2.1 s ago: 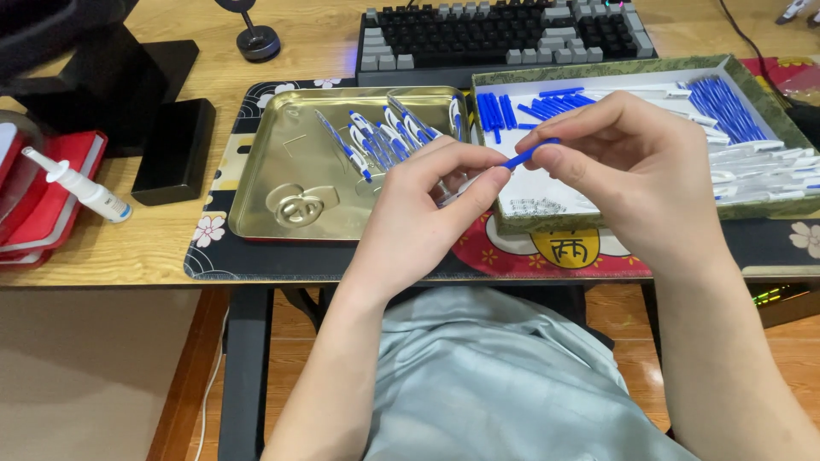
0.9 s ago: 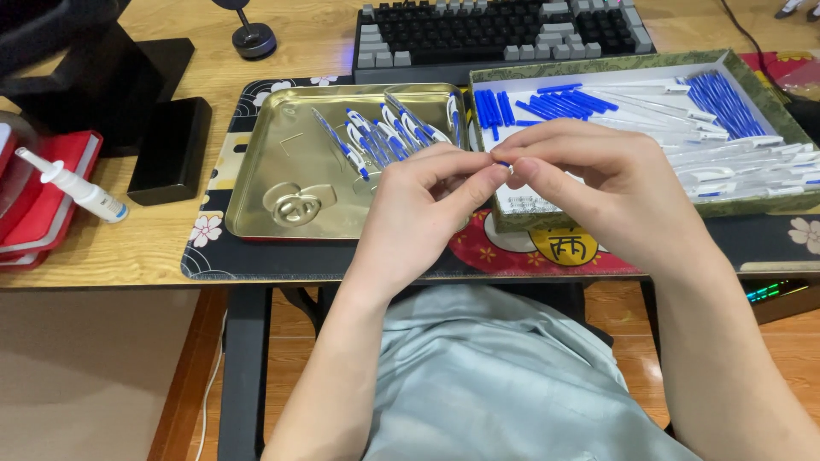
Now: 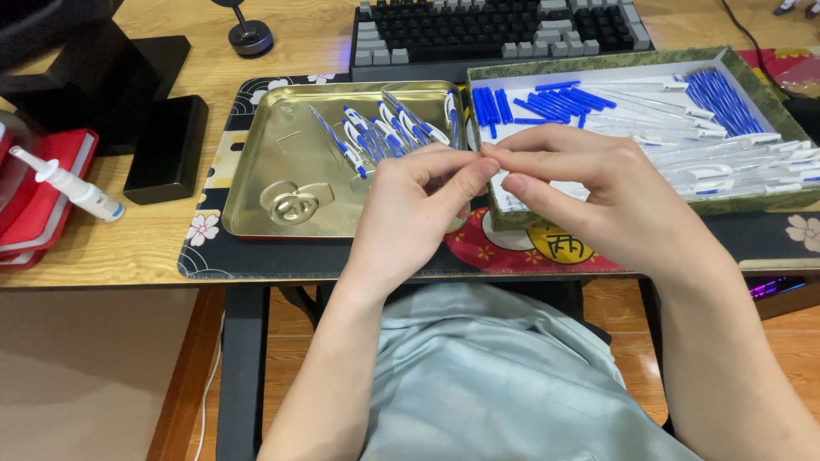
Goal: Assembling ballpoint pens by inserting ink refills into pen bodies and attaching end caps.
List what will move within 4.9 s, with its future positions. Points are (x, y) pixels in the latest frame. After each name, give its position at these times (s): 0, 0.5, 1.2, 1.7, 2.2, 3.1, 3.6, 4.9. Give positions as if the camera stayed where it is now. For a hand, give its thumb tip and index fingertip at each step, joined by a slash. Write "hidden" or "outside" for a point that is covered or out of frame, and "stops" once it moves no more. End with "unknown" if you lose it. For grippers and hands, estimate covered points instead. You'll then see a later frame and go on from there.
clear pen barrel with white clip: hidden hidden (498, 173) (388, 108) (307, 134) (338, 149) (336, 146) (330, 143)
blue plastic pen plunger: hidden hidden (566, 156) (419, 68) (317, 96) hidden hidden hidden
left hand: (489, 166)/(501, 168) (486, 155)/(492, 194) (501, 181)/(505, 177) (383, 125)/(402, 125) (306, 141)/(301, 134) (346, 149)/(338, 150) (354, 150)/(341, 134) (419, 130)/(424, 112)
right hand: (514, 182)/(486, 172) (511, 187)/(480, 168) (581, 101)/(552, 81) (556, 124)/(552, 52) (546, 131)/(551, 53) (622, 158)/(622, 159) (633, 158)/(629, 159) (537, 76)/(528, 93)

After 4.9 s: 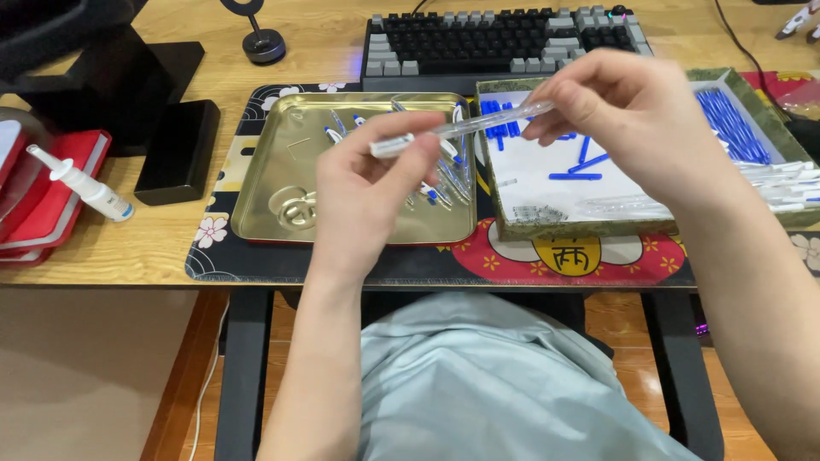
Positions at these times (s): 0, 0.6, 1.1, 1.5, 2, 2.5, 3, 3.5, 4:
clear pen barrel with white clip: (461, 127) (388, 134) (413, 143) (428, 151) (426, 162) (414, 178) (456, 179) (451, 183) (454, 186)
small metal spring: hidden hidden hidden hidden hidden (511, 177) (493, 157) (498, 168) (497, 168)
left hand: (434, 140)/(439, 123) (352, 105)/(379, 111) (383, 112)/(407, 120) (399, 121)/(422, 128) (405, 124)/(426, 140) (438, 141)/(438, 91) (490, 169)/(495, 171) (488, 173)/(492, 167) (490, 178)/(494, 174)
right hand: (549, 91)/(540, 107) (505, 196)/(506, 201) (509, 195)/(507, 201) (506, 208)/(506, 203) (504, 199)/(511, 200) (517, 157)/(521, 162) (505, 164)/(508, 155) (512, 176)/(513, 169) (513, 171)/(516, 164)

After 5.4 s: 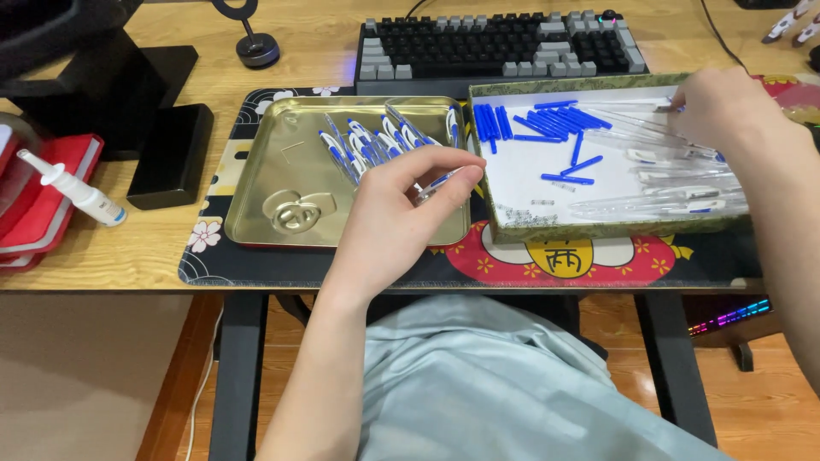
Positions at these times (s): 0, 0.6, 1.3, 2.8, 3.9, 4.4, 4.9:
clear pen barrel with white clip: (439, 183) (436, 182) (463, 200) (446, 178) (438, 181) (447, 189) (467, 193)
thin blue ink refill: hidden (694, 87) (537, 183) hidden hidden hidden hidden
blue plastic pen plunger: hidden hidden hidden hidden (526, 114) (569, 134) (556, 148)
left hand: (473, 176)/(485, 168) (470, 170)/(481, 164) (504, 192)/(508, 198) (482, 173)/(481, 172) (474, 174)/(477, 173) (489, 175)/(498, 164) (506, 183)/(513, 168)
right hand: (686, 116)/(675, 115) (692, 107)/(705, 88) (574, 179)/(562, 178) (518, 120)/(516, 105) (533, 122)/(547, 124) (542, 147)/(534, 142) (528, 155)/(526, 164)

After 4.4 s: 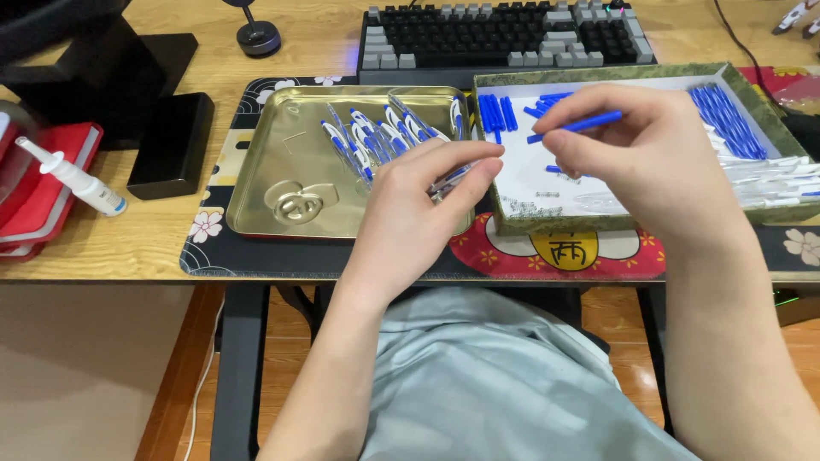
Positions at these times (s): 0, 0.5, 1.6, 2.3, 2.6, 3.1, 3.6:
clear pen barrel with white clip: (451, 182) (471, 186) stops
blue plastic pen plunger: (575, 127) (562, 140) (543, 145) (541, 143) (539, 147) (528, 142) (531, 150)
left hand: (494, 167)/(503, 157) (511, 176)/(518, 161) (506, 176)/(508, 162) stops
right hand: (548, 140)/(540, 135) (534, 148)/(531, 156) (517, 156)/(514, 155) (511, 159)/(517, 158) (509, 159)/(513, 156) (549, 136)/(540, 141) (552, 144)/(540, 148)

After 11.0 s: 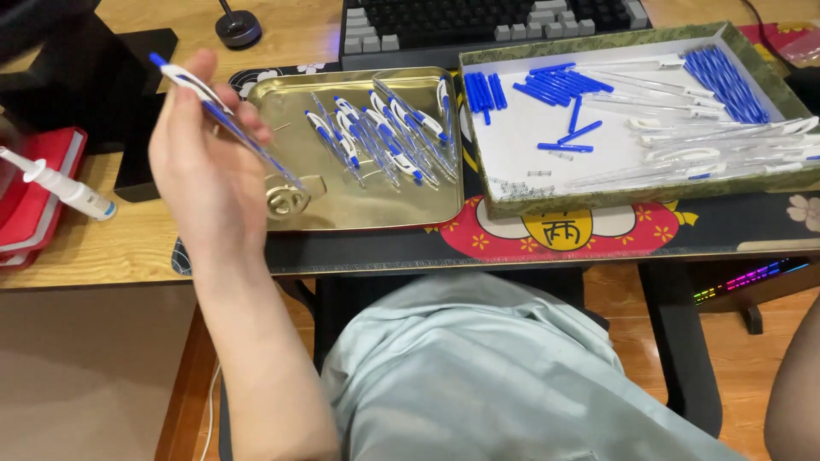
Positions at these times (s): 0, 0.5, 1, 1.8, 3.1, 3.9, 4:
clear pen barrel with white clip: (231, 124) (269, 122) (290, 142) (314, 168) hidden hidden hidden
blue plastic pen plunger: (159, 61) (210, 105) (265, 143) (328, 188) hidden hidden hidden
left hand: (192, 91)/(213, 60) (251, 108)/(246, 102) (282, 152)/(278, 154) (315, 146)/(315, 162) (353, 123)/(359, 133) (377, 107)/(393, 99) (379, 107)/(392, 99)

